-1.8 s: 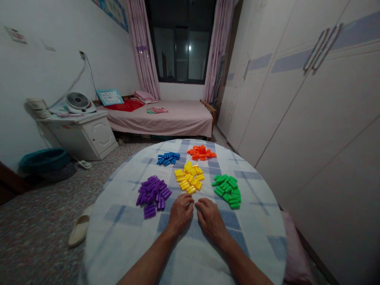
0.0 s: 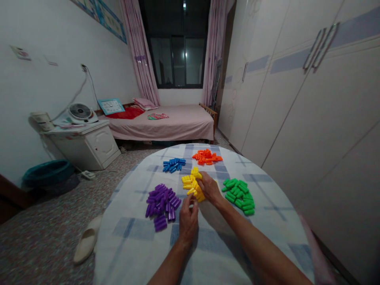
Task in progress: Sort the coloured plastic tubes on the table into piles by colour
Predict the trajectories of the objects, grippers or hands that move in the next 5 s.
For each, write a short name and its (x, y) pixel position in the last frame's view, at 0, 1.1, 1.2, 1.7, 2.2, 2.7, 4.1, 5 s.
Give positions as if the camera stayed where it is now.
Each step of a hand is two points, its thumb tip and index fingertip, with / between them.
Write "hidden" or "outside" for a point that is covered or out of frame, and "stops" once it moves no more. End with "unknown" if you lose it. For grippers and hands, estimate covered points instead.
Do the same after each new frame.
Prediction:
left hand: (195, 203)/(195, 195) (196, 201)/(195, 199) (197, 200)/(196, 199) (192, 200)/(192, 199) (196, 205)/(199, 197) (196, 207)/(199, 203) (198, 211)/(201, 209) (197, 211)/(202, 209)
right hand: (198, 181)/(196, 177) (202, 199)/(202, 201) (203, 199)/(202, 200) (212, 194)/(211, 196) (202, 209)/(200, 205) (212, 184)/(211, 178) (212, 202)/(207, 202) (212, 203)/(207, 203)

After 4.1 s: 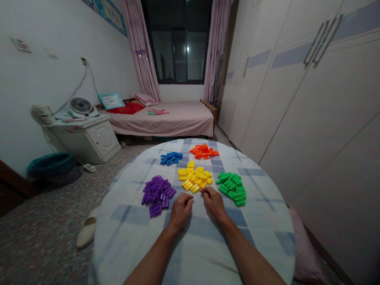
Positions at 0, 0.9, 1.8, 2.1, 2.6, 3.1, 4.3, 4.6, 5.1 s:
pile of yellow tubes: (195, 177) (195, 177) (195, 177) (193, 174) (192, 176) (192, 170) (185, 156) stops
pile of purple tubes: (158, 194) (158, 194) (176, 189) (188, 188) (185, 194) (191, 179) (188, 190) stops
pile of green tubes: (232, 188) (232, 188) (214, 183) (207, 187) (209, 185) (205, 176) (204, 162) stops
pile of blue tubes: (171, 158) (171, 158) (171, 158) (171, 158) (171, 158) (171, 158) (181, 161) (181, 159) (180, 165)
pile of orange tubes: (204, 151) (204, 151) (204, 151) (204, 151) (204, 151) (204, 151) (198, 153) (196, 155) (199, 162)
left hand: (191, 200)/(195, 199) (191, 200)/(195, 199) (167, 175)/(167, 172) (184, 167)/(186, 163) (181, 232)/(178, 196) (193, 174)/(191, 168) (184, 147)/(186, 147) (185, 143)/(192, 147) unknown
right hand: (205, 193)/(201, 193) (205, 193)/(200, 193) (219, 170)/(220, 169) (203, 167)/(203, 162) (212, 212)/(216, 191) (195, 173)/(199, 167) (200, 145)/(197, 147) (199, 149)/(194, 153) (191, 147)/(191, 149)

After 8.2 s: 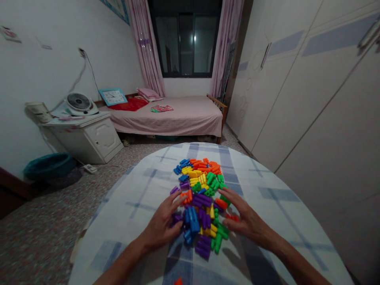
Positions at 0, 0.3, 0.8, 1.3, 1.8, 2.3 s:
left hand: (182, 227)/(187, 199) (188, 274)/(183, 222) (188, 183)/(186, 171) (187, 162)/(189, 162) (195, 157)/(197, 160) (198, 174)/(201, 172)
right hand: (226, 221)/(220, 194) (220, 263)/(226, 220) (218, 198)/(219, 181) (210, 162)/(207, 160) (201, 157)/(198, 159) (204, 175)/(200, 170)

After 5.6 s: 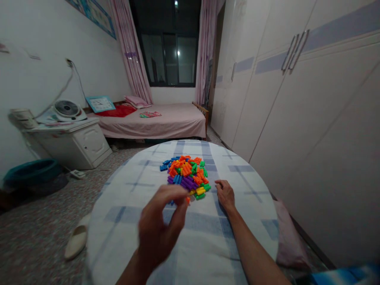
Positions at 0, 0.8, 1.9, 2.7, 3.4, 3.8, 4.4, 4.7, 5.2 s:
orange tube block: hidden hidden (175, 197) (154, 187) (147, 187) stops
orange tube block: hidden hidden hidden (175, 165) (180, 163) (166, 159) (198, 191) (186, 190) (187, 189)
left hand: (184, 199)/(183, 187) (185, 206)/(190, 201) (184, 197)/(183, 191) (157, 189)/(158, 184) (179, 167)/(179, 163) (167, 163)/(169, 159) (199, 197)/(200, 195) (191, 192)/(190, 186) (193, 192)/(191, 183)
right hand: (218, 185)/(214, 183) (217, 185)/(213, 181) (186, 205)/(181, 201) (214, 187)/(212, 181) (213, 187)/(210, 182) (213, 186)/(210, 182) (201, 191)/(200, 187) (210, 184)/(212, 181) (192, 201)/(190, 191)

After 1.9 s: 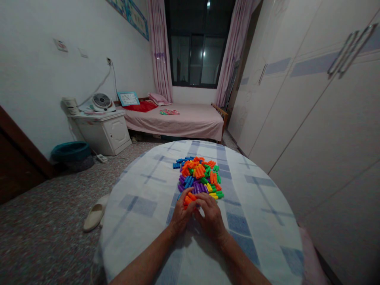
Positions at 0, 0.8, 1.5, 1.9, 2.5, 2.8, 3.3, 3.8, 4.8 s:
orange tube block: (189, 199) (168, 184) (161, 183) stops
orange tube block: hidden (189, 165) (193, 163) (181, 157) (210, 196) (198, 192) (198, 191) (166, 181) (170, 182)
left hand: (195, 200)/(195, 193) (168, 185)/(169, 180) (192, 167)/(193, 163) (182, 161)/(183, 158) (211, 202)/(212, 201) (203, 195)/(202, 189) (205, 196)/(203, 186) (168, 181)/(168, 176) (190, 174)/(187, 169)
right hand: (196, 208)/(192, 203) (227, 196)/(225, 189) (226, 195)/(223, 189) (226, 194)/(223, 190) (213, 197)/(212, 192) (224, 192)/(226, 189) (202, 206)/(202, 195) (232, 192)/(232, 186) (227, 194)/(225, 189)

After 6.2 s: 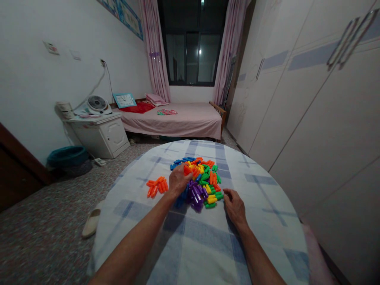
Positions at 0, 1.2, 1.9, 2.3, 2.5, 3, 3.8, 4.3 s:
wide orange tube block: (189, 169) (154, 193) (153, 181) (153, 181) (153, 181) (153, 181) hidden hidden
small orange tube block: hidden (185, 165) (185, 165) (187, 166) (186, 170) (182, 166) (155, 180) hidden
left hand: (190, 172)/(187, 167) (164, 172)/(160, 171) (181, 171)/(184, 167) (183, 174)/(191, 166) (185, 177)/(192, 168) (186, 171)/(185, 166) (159, 183)/(160, 176) (172, 186)/(171, 177)

